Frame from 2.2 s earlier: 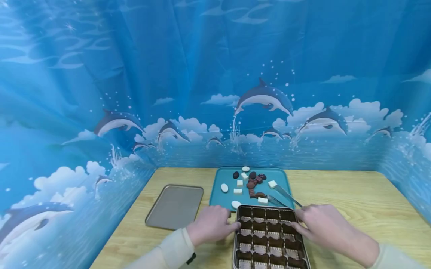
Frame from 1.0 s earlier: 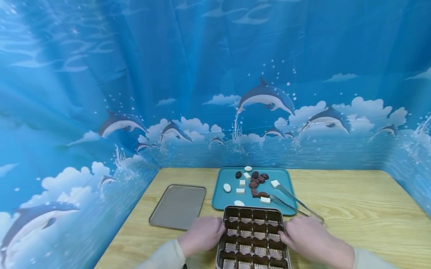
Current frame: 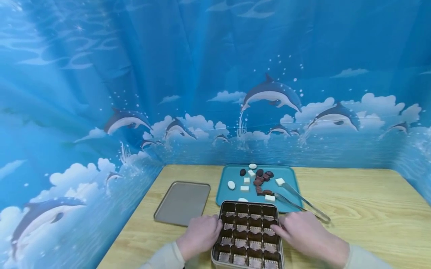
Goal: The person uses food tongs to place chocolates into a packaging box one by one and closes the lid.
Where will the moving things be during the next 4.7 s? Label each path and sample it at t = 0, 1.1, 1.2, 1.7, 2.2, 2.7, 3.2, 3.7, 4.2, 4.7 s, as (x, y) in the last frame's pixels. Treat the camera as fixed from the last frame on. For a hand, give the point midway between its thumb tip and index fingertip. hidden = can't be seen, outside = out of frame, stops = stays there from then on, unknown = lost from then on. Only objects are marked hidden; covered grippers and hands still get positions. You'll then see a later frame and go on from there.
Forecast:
metal food tongs: (301, 203) (297, 197) (296, 195) (279, 178) (265, 168) (262, 168) (261, 166) (264, 167) (274, 173) (284, 201)
white oval chocolate: (253, 166) (253, 166) (253, 166) (253, 166) (253, 166) (253, 166) (252, 167) (252, 167) (259, 173) (265, 200)
right hand: (279, 230) (304, 204) (304, 203) (286, 186) (274, 171) (270, 168) (270, 169) (274, 169) (285, 175) (299, 203)

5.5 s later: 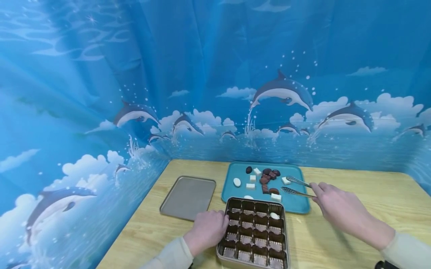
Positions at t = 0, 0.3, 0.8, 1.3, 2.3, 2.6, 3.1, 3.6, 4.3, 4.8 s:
metal food tongs: (302, 189) (304, 185) (299, 184) (298, 184) (298, 185) (290, 193) (278, 208) (280, 206) (296, 198) (292, 199)
white rectangular chocolate: (286, 180) (286, 180) (286, 180) (286, 181) (286, 182) (276, 190) (263, 205) (261, 213) stops
right hand: (312, 195) (312, 191) (305, 189) (302, 190) (305, 190) (297, 197) (284, 211) (286, 208) (302, 201) (299, 202)

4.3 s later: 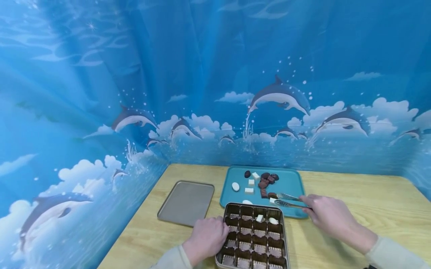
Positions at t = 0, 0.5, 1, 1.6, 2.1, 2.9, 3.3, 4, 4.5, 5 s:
metal food tongs: (294, 203) (291, 203) (291, 201) (286, 196) (277, 200) (264, 208) (263, 209) (263, 207) (264, 196) (264, 192)
white rectangular chocolate: (274, 200) (274, 200) (275, 199) (267, 193) (258, 197) (246, 208) (245, 210) (246, 217) stops
right hand: (300, 205) (297, 207) (299, 205) (293, 199) (285, 201) (273, 209) (270, 210) (269, 208) (270, 196) (271, 197)

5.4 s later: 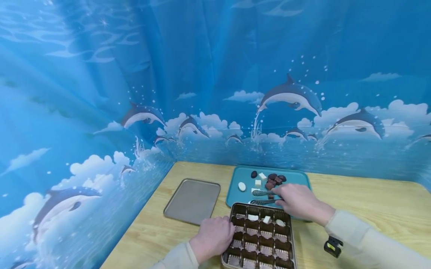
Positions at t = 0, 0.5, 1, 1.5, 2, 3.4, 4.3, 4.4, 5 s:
metal food tongs: (269, 198) (269, 194) (268, 197) (267, 199) (267, 199) (269, 192) (254, 209) (253, 210) (253, 206)
white oval chocolate: (253, 203) (253, 203) (253, 203) (253, 203) (253, 201) (255, 193) (240, 210) stops
right hand: (273, 197) (273, 195) (271, 197) (269, 198) (270, 199) (274, 191) (259, 208) (258, 208) (260, 205)

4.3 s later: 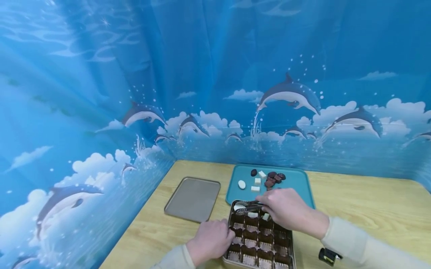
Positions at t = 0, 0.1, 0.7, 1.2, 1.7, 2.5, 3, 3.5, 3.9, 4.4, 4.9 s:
metal food tongs: (254, 206) (253, 207) (253, 204) (253, 200) (248, 201) (264, 184) (268, 187) (269, 189) (269, 189) (271, 190) (282, 189)
right hand: (259, 205) (258, 206) (260, 203) (259, 200) (255, 198) (270, 185) (273, 188) (274, 190) (274, 190) (277, 190) (286, 190)

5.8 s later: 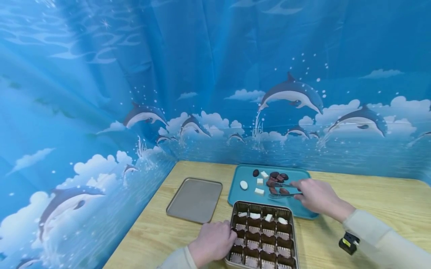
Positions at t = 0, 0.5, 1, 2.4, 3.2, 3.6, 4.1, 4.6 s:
metal food tongs: (287, 191) (287, 191) (286, 190) (296, 195) (304, 225) (305, 226) (309, 202) (306, 198)
brown rectangular chocolate: (273, 191) (273, 191) (274, 191) (277, 194) (282, 226) (285, 232) stops
right hand: (291, 191) (291, 192) (290, 193) (304, 196) (314, 227) (313, 228) (317, 208) (311, 201)

